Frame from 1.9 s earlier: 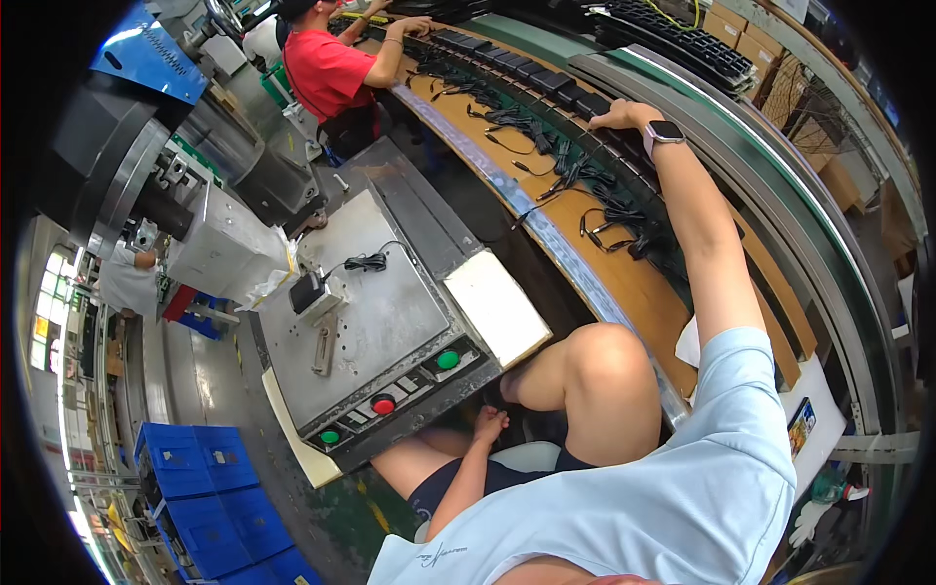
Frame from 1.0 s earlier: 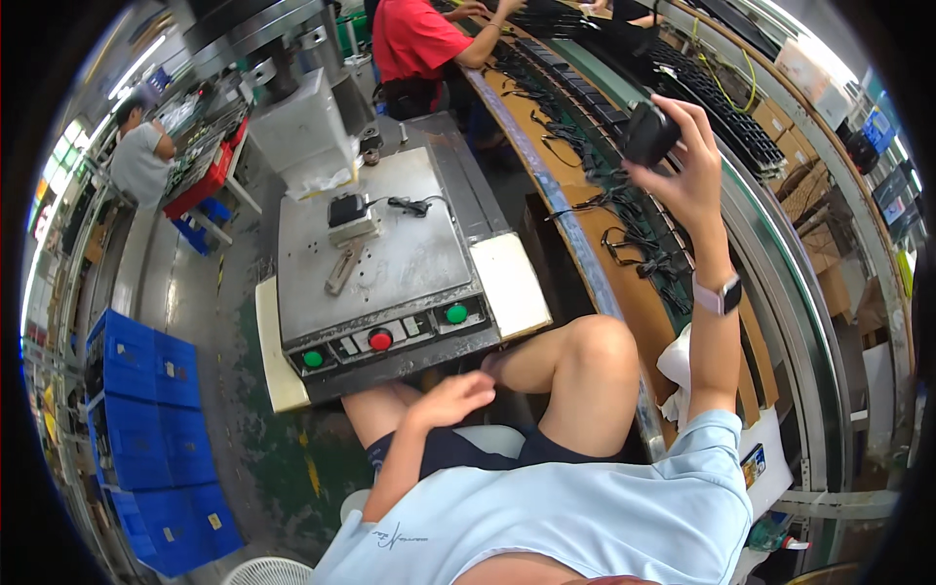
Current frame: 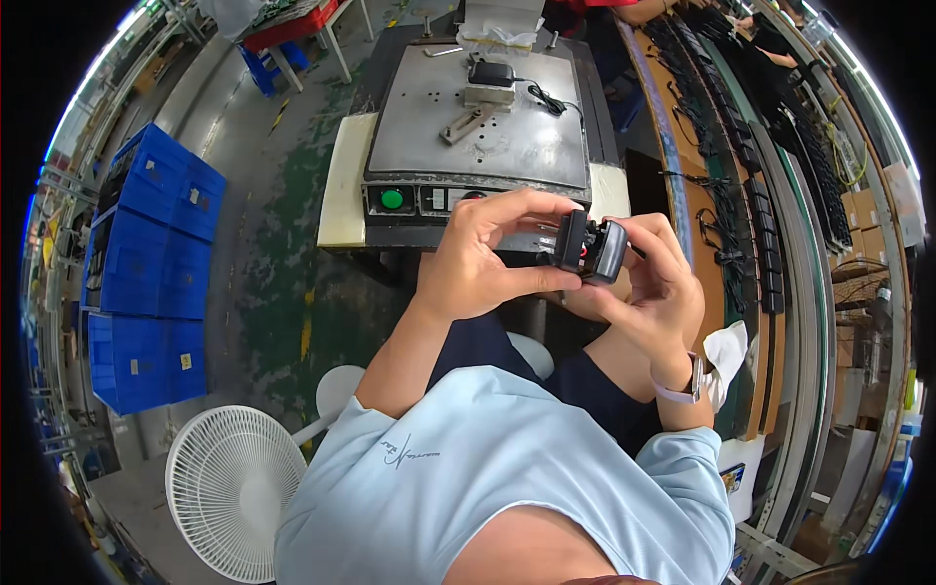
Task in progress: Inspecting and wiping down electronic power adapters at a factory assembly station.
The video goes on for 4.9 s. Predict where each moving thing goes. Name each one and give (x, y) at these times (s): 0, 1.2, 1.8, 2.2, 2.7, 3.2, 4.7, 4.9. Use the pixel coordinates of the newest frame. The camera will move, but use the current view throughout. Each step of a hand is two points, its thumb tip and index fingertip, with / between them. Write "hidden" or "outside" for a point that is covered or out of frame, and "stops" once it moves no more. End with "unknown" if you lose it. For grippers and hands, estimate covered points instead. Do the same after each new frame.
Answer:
black power adapter: (591, 246) (553, 260) (560, 294) (557, 296) (560, 306) (567, 313) (576, 286) (570, 272)
left hand: (567, 295)/(577, 221) (559, 296)/(558, 231) (563, 301)/(576, 258) (563, 309)/(572, 264) (563, 316)/(578, 273) (567, 315)/(588, 275) (559, 305)/(547, 238) (548, 281)/(549, 230)
right hand: (584, 289)/(603, 220) (604, 277)/(616, 259) (597, 290)/(606, 284) (598, 295)/(604, 289) (602, 315)/(614, 317) (607, 323)/(617, 324) (572, 336)/(595, 303) (716, 343)/(742, 336)

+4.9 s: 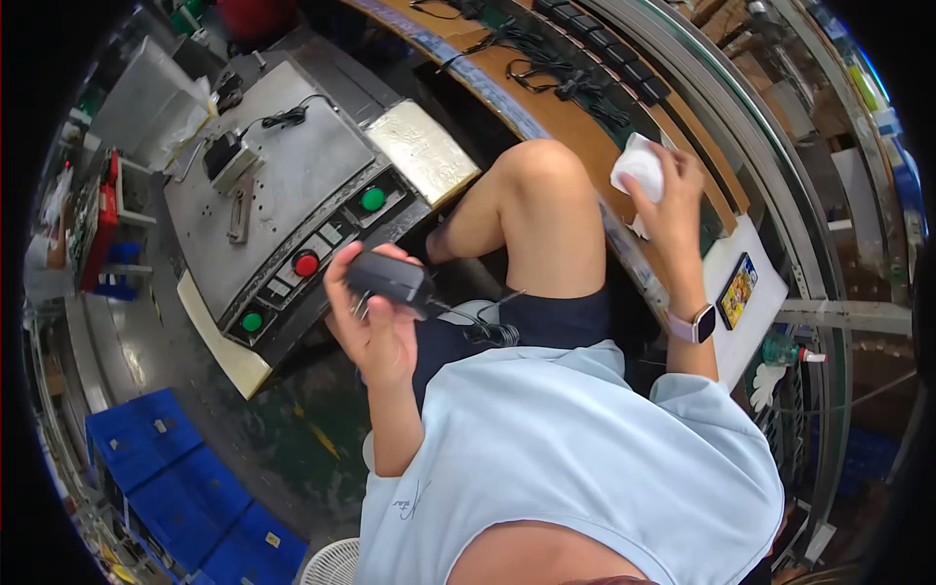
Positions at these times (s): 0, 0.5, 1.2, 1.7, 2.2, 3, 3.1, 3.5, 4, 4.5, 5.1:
black power adapter: (221, 154) (221, 154) (221, 154) (221, 154) (217, 165) (261, 325) (252, 324) outside (771, 134) hidden hidden
black power adapter: (388, 281) (459, 281) (445, 303) (389, 180) (302, 51) (222, 155) stops
black power adapter: hidden hidden hidden hidden hidden hidden hidden hidden (652, 92) (718, 16) (449, 190)
white wiping cloth: (639, 175) (486, 236) (703, 167) (670, 193) stops
left hand: (381, 302)/(354, 245) (471, 287)/(432, 229) (468, 319)/(428, 246) (298, 219)/(265, 188) (216, 180)/(188, 155) (284, 312)/(259, 305) (277, 289)/(251, 276) (290, 272)/(317, 235) (386, 263)/(394, 249) (370, 257)/(376, 231) (490, 250)/(413, 160)
right hand: (628, 178)/(650, 150) (520, 251)/(504, 221) (725, 186)/(725, 165) (414, 166)/(395, 171) (316, 62)/(308, 43) (390, 192)/(309, 163) (375, 234)/(292, 199) (519, 11)/outside (657, 75)/(678, 79) (680, 30)/outside (458, 239)/(437, 148)

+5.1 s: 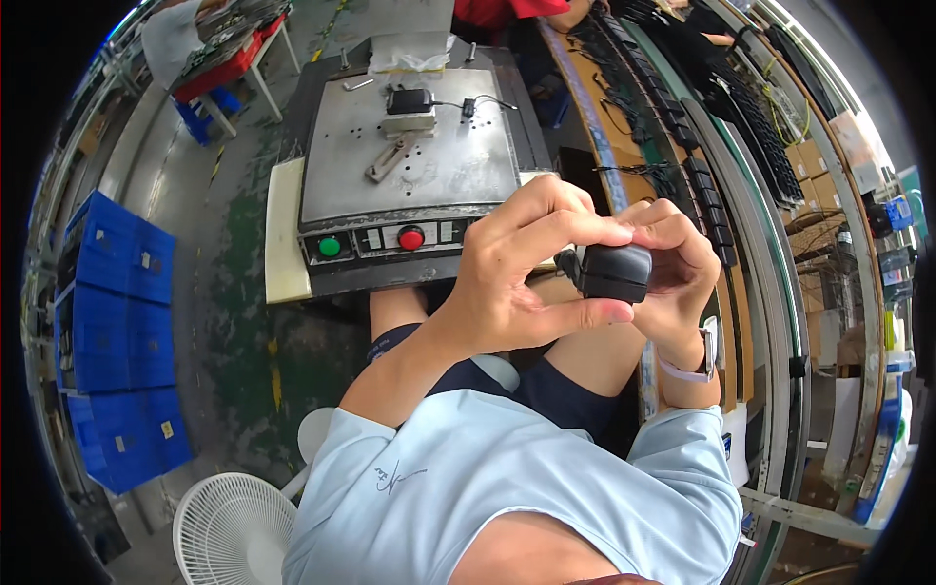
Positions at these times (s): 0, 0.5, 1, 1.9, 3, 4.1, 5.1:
black power adapter: (409, 101) (409, 101) (409, 101) (409, 101) (411, 106) (350, 249) (799, 343)
black power adapter: (611, 272) (513, 293) (490, 283) (464, 293) (550, 112) (416, 105) (416, 105)
left hand: (620, 322)/(617, 244) (491, 223)/(538, 276) (400, 185)/(463, 258) (406, 222)/(460, 284) (403, 116)/(387, 84) (372, 247)/(351, 220) (470, 303)/(481, 287)
right hand: (590, 304)/(623, 244) (544, 309)/(507, 265) (505, 255)/(486, 283) (483, 278)/(463, 298) (563, 102)/(552, 106) (466, 263)/(434, 193) (707, 257)/(730, 263)

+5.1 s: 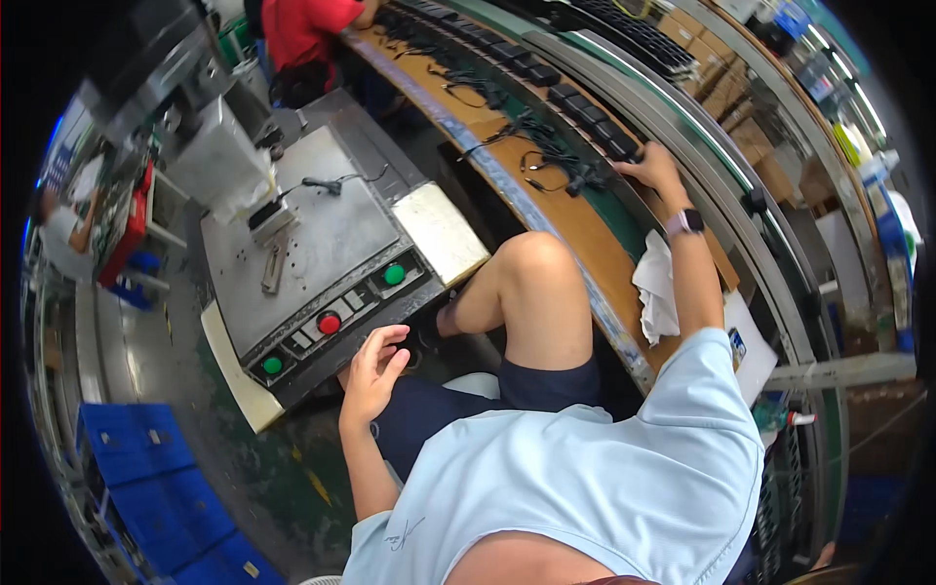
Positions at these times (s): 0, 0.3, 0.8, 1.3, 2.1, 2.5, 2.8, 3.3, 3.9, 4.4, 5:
black power adapter: (265, 214) (265, 214) (242, 221) (278, 393) (566, 61) (743, 193) (743, 193) hidden hidden hidden hidden
black power adapter: (643, 155) (735, 85) (335, 125) (248, 221) stops
black power adapter: (622, 148) (622, 148) (622, 148) (622, 148) (622, 148) (622, 148) (638, 117) (446, 262) (394, 329) (344, 390) (352, 401)
left hand: (403, 353)/(405, 332) (319, 327)/(316, 310) (241, 229)/(228, 200) (294, 380)/(272, 374) (329, 345)/(320, 310) (370, 364)/(370, 348) (396, 375)/(396, 355) (495, 289)/(444, 215) (425, 355)/(374, 315) (249, 390)/(342, 368) (242, 376)/(339, 395)
right hand: (616, 170)/(644, 162) (714, 94)/(731, 66) (366, 135)/(348, 103) (293, 226)/(251, 203) (574, 98)/(576, 74) (612, 138)/(641, 135) (615, 126)/(640, 101) (433, 260)/(456, 199) (418, 355)/(391, 291) (376, 348)/(358, 358) (370, 357)/(379, 391)

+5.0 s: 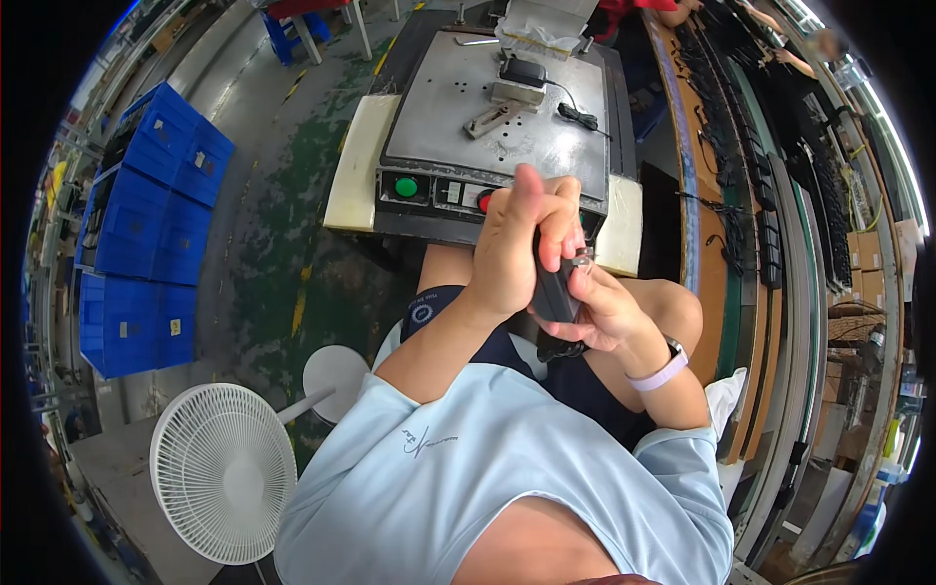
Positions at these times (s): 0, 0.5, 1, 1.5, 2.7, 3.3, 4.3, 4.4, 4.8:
black power adapter: (524, 72) (524, 72) (524, 72) (520, 78) (551, 179) hidden hidden hidden hidden
black power adapter: (554, 284) (566, 252) (637, 190) (611, 78) (528, 76) stops
black power adapter: (771, 275) (771, 275) (771, 275) (771, 275) (771, 275) (771, 275) (707, 290) (698, 284) (676, 303)
left hand: (509, 169)/(537, 268) (535, 159)/(566, 235) (495, 85)/(476, 60) (512, 91)/(492, 51) (539, 179)/(539, 150) (481, 243)/(506, 268) (701, 342)/(727, 253) (693, 333)/(711, 243) (677, 345)/(695, 268)
right hand: (571, 266)/(534, 295) (588, 249)/(550, 273) (641, 213)/(616, 193) (611, 88)/(613, 77) (523, 233)/(505, 201) (805, 324)/(815, 333) (716, 285)/(755, 275) (690, 292)/(731, 270) (648, 315)/(698, 275)

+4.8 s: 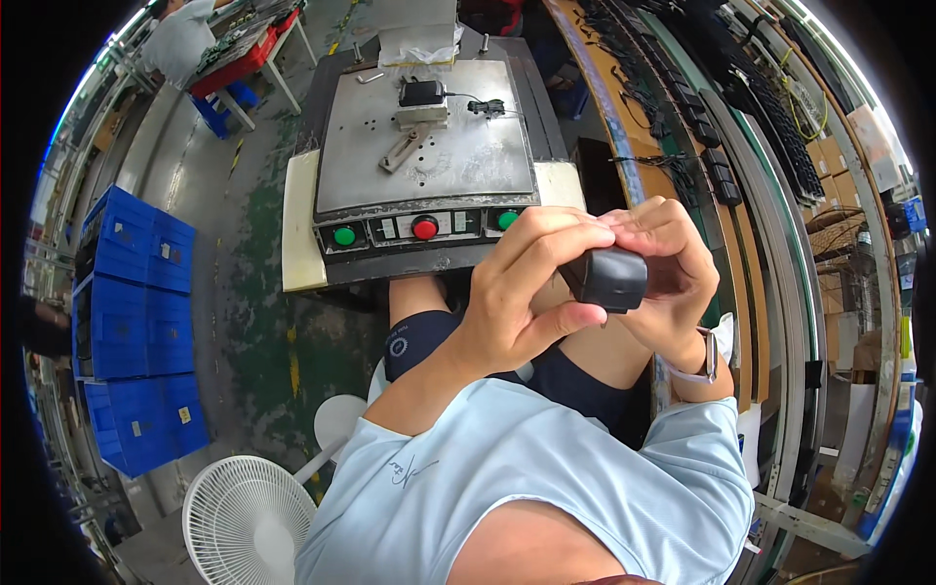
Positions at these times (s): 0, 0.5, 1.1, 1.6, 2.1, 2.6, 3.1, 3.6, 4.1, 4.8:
black power adapter: (421, 92) (421, 92) (421, 92) (421, 92) (422, 92) (361, 249) (429, 189) (813, 299) (818, 364) (818, 364)
black power adapter: (610, 278) (612, 223) (513, 292) (489, 251) (576, 75) (420, 90) (425, 96) stops
black power adapter: hidden hidden hidden hidden hidden hidden hidden hidden (744, 286) (742, 309)
left hand: (610, 324)/(609, 238) (578, 303)/(586, 246) (478, 260)/(522, 284) (455, 223)/(488, 251) (413, 96)/(395, 63) (362, 241)/(355, 216) (429, 197)/(409, 162) (461, 299)/(472, 279) (485, 305)/(494, 292) (643, 303)/(670, 250)
right hand: (580, 299)/(617, 244) (631, 201)/(582, 212) (525, 248)/(506, 306) (505, 211)/(480, 240) (569, 78)/(563, 71) (423, 116)/(406, 86) (437, 257)/(424, 213) (804, 287)/(813, 290) (727, 283)/(751, 291) (686, 311)/(771, 265)

